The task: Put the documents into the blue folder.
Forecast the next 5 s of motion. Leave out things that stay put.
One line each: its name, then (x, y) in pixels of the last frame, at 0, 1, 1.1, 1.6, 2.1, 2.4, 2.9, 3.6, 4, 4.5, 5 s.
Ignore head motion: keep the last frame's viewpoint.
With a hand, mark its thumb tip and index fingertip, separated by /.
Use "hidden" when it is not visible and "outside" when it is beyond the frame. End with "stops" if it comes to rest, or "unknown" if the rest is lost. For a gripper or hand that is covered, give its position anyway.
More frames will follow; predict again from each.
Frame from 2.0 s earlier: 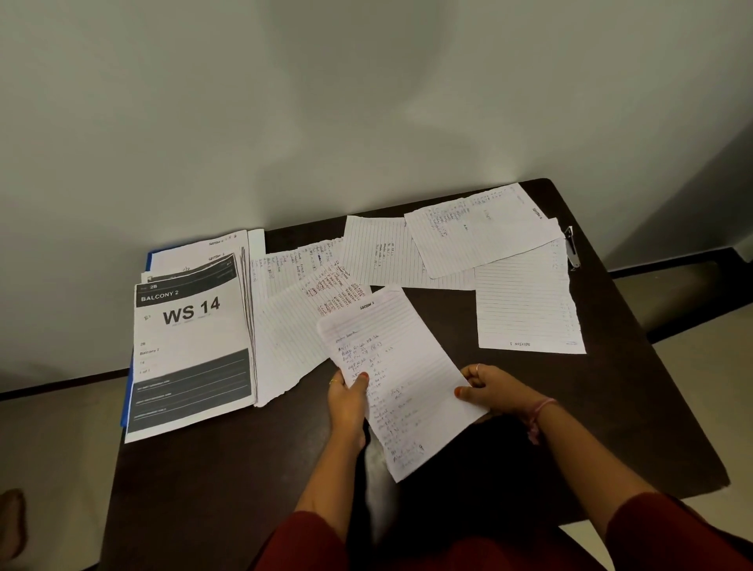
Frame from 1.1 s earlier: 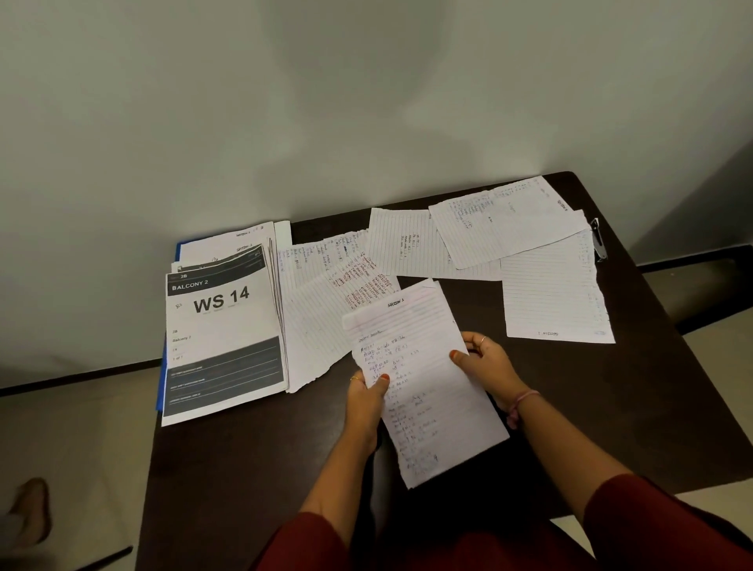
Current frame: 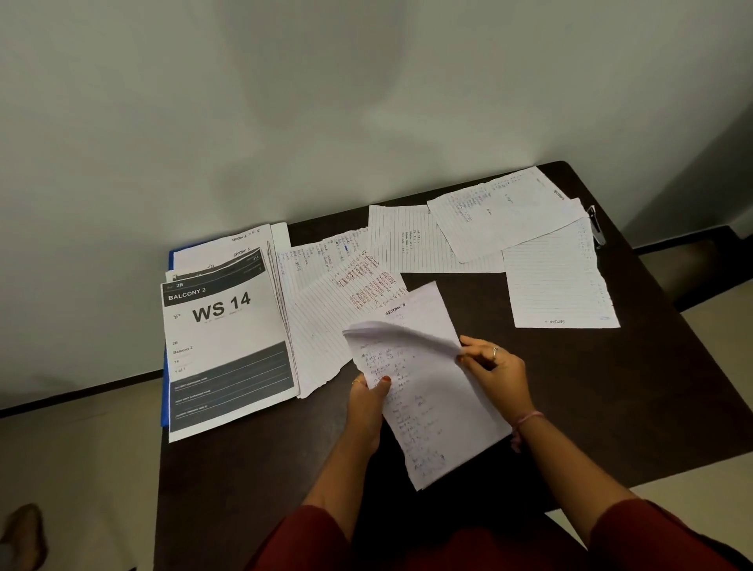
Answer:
stack of handwritten sheets: (426, 383) (437, 381) (442, 378) (445, 348) (436, 340) (435, 342) (438, 340) (436, 358) (369, 394) (333, 412) (323, 413)
lined sheet with red writing: (335, 312) (335, 312) (335, 312) (335, 312) (335, 312) (335, 312) (335, 312) (335, 312) (335, 312) (348, 301) (384, 277)
lined sheet with long blue list: (504, 214) (504, 214) (504, 214) (504, 214) (504, 214) (501, 206) (531, 200) (535, 267) (525, 271) stops
left hand: (388, 380)/(388, 374) (398, 376)/(394, 365) (402, 373)/(398, 364) (414, 344)/(407, 334) (408, 339)/(396, 332) (409, 342)/(395, 333) (409, 340)/(399, 329) (404, 356)/(399, 342) (337, 396)/(325, 385) (297, 415)/(288, 402) (286, 415)/(279, 405)
right hand: (463, 361)/(458, 351) (541, 341)/(541, 323) (551, 342)/(553, 322) (548, 296)/(545, 289) (533, 234)/(541, 226) (533, 220)/(537, 215) (561, 213)/(559, 214) (550, 257)/(556, 239) (441, 300)/(447, 281) (386, 312)/(405, 293) (451, 279)/(455, 278)

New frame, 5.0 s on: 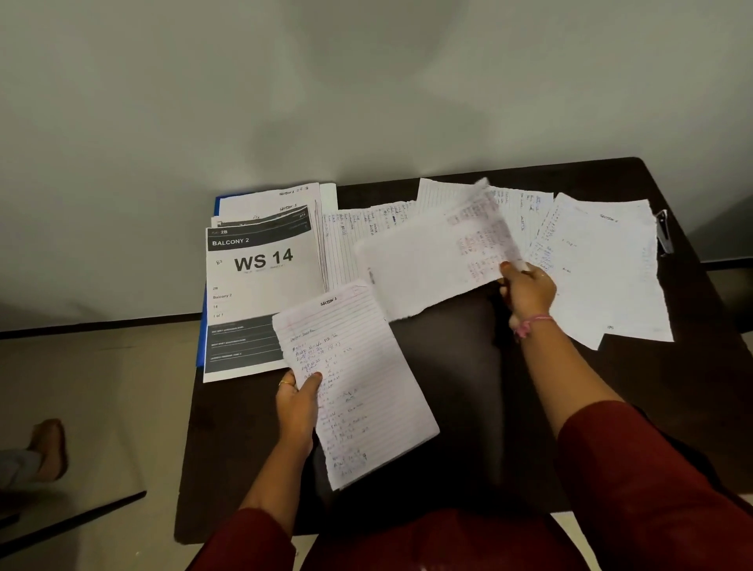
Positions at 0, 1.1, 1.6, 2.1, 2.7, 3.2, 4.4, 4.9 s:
stack of handwritten sheets: (354, 379) (356, 385) (352, 372) (428, 344) (460, 333) (466, 351) (465, 313) (469, 335)
lined sheet with red writing: (438, 253) (486, 293) (460, 335) (501, 315) hidden hidden hidden hidden
left hand: (318, 375)/(312, 365) (322, 380)/(314, 369) (325, 377)/(321, 368) (400, 349)/(394, 339) (448, 346)/(410, 339) (441, 359)/(429, 352) (432, 329)/(410, 303) (413, 332)/(417, 318)
right hand: (503, 266)/(508, 265) (527, 333)/(550, 294) (472, 339)/(470, 330) (505, 295)/(508, 300) (482, 330)/(496, 301) (488, 339)/(504, 331) (504, 313)/(518, 289) (518, 332)/(521, 342)

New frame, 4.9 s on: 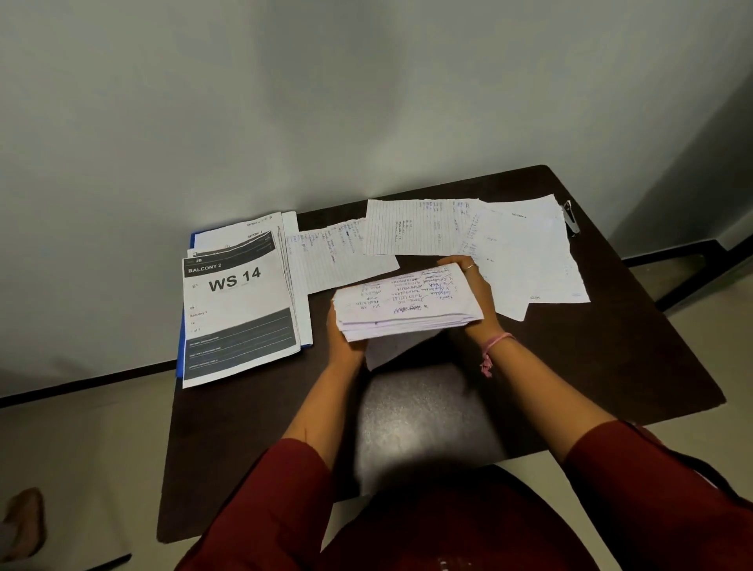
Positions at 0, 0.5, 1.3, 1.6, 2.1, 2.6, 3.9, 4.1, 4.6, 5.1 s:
stack of handwritten sheets: (406, 306) (405, 323) (424, 363) (426, 362) (433, 369) (442, 372) stops
left hand: (358, 309)/(360, 297) (380, 322)/(380, 309) (373, 356)/(357, 353) (369, 327)/(359, 309) (378, 311)/(375, 302) (375, 324)/(379, 306) (394, 337)/(399, 334) (391, 329)/(398, 321) (399, 341)/(399, 339) (396, 333)/(401, 325)
right hand: (446, 299)/(450, 307) (437, 305)/(437, 297) (450, 340)/(463, 335) (442, 291)/(438, 277) (440, 297)/(433, 292) (440, 290)/(431, 292) (434, 301)/(432, 302) (432, 305)/(428, 299) (437, 316)/(432, 317) (432, 300)/(427, 299)

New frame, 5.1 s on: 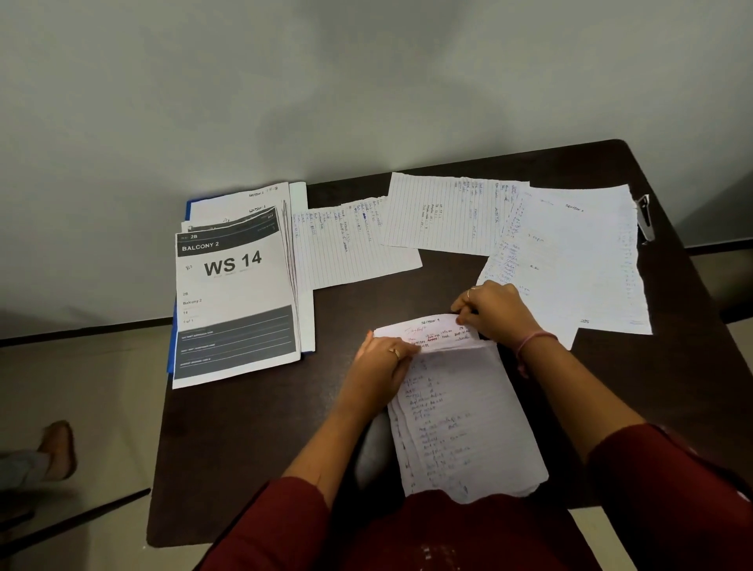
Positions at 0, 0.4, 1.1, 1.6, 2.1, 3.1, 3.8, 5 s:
stack of handwritten sheets: (460, 407) (461, 407) (461, 407) (463, 406) (458, 404) (389, 296) (343, 276) (221, 317)
left hand: (411, 355)/(417, 343) (411, 359)/(418, 354) (415, 360)/(416, 357) (408, 349)/(397, 314) (409, 378)/(398, 375) (362, 320)/(334, 304) (307, 309)/(304, 302) (174, 327)/(155, 319)
right hand: (457, 314)/(452, 311) (456, 338)/(463, 342) (464, 341)/(459, 342) (448, 302)/(472, 325) (483, 385)/(482, 375) (422, 311)/(444, 278) (397, 295)/(394, 284) (259, 308)/(277, 295)

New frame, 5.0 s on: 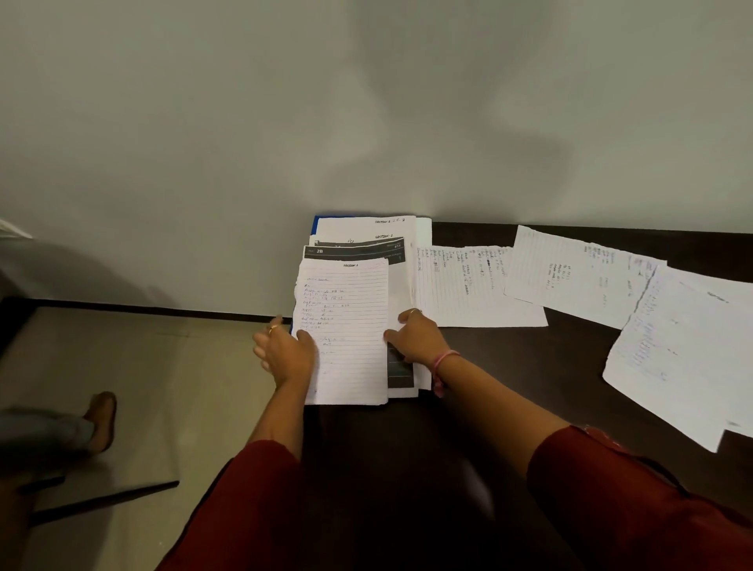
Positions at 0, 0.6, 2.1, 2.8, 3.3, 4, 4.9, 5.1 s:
lined sheet with long blue list: (688, 353) (688, 353) (685, 350) (688, 351) (686, 357) (686, 365) (672, 385) (676, 388)
lined sheet with short blue notes: (476, 286) (476, 286) (497, 301) (576, 371) (588, 400) (606, 427) (564, 390) (559, 387)
left hand: (299, 333)/(279, 321) (391, 321)/(385, 300) (567, 340)/(506, 315) (614, 370)/(593, 345) (596, 438)/(561, 425) (622, 453)/(551, 396) (585, 413)/(524, 382) (581, 409)/(526, 379)
right hand: (385, 331)/(398, 321) (464, 342)/(462, 334) (689, 366)/(722, 357) (695, 376)/(715, 356) (726, 396)/(705, 355) (671, 396)/(666, 362) (677, 428)/(664, 399) (680, 428)/(659, 398)

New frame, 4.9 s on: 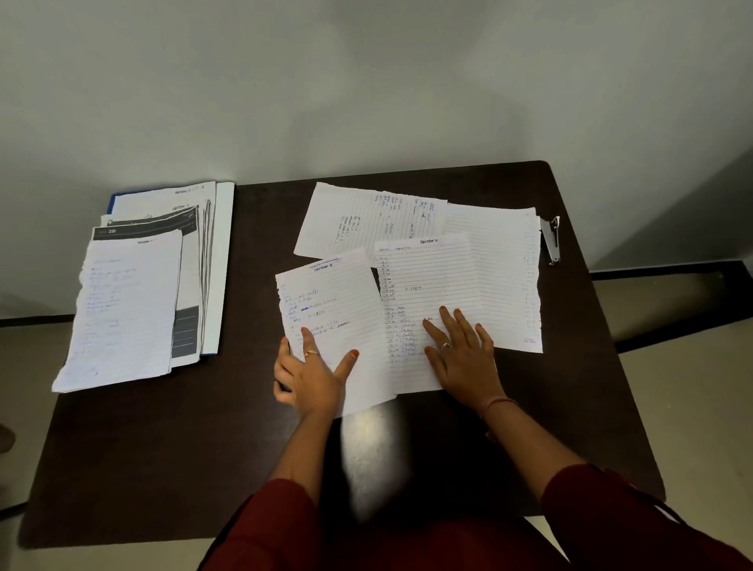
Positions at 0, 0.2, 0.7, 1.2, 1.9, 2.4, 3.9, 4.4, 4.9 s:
lined sheet with long blue list: (429, 312) (429, 313) (407, 335) (388, 335) (385, 348) (383, 357) (361, 281) hidden hidden
lined sheet with short blue notes: (339, 332) (334, 330) (318, 324) (304, 327) (309, 327) (307, 321) (308, 312) stops
mostly blank lined sheet: (500, 277) (500, 277) (500, 277) (500, 277) (497, 285) (469, 269) (370, 377) (379, 347) (384, 343)
left hand: (354, 350)/(304, 330) (350, 347)/(305, 328) (391, 352)/(326, 324) (368, 355)/(327, 327) (354, 361)/(324, 336) (338, 349)/(309, 311) (332, 338)/(331, 335) (332, 327)/(315, 314) (331, 334)/(334, 329)
right hand: (431, 349)/(432, 325) (428, 349)/(428, 325) (456, 341)/(463, 320) (499, 344)/(518, 334) (521, 336)/(553, 315) (548, 261)/(544, 244) (434, 346)/(432, 338) (436, 327)/(434, 318) (435, 294)/(449, 292)

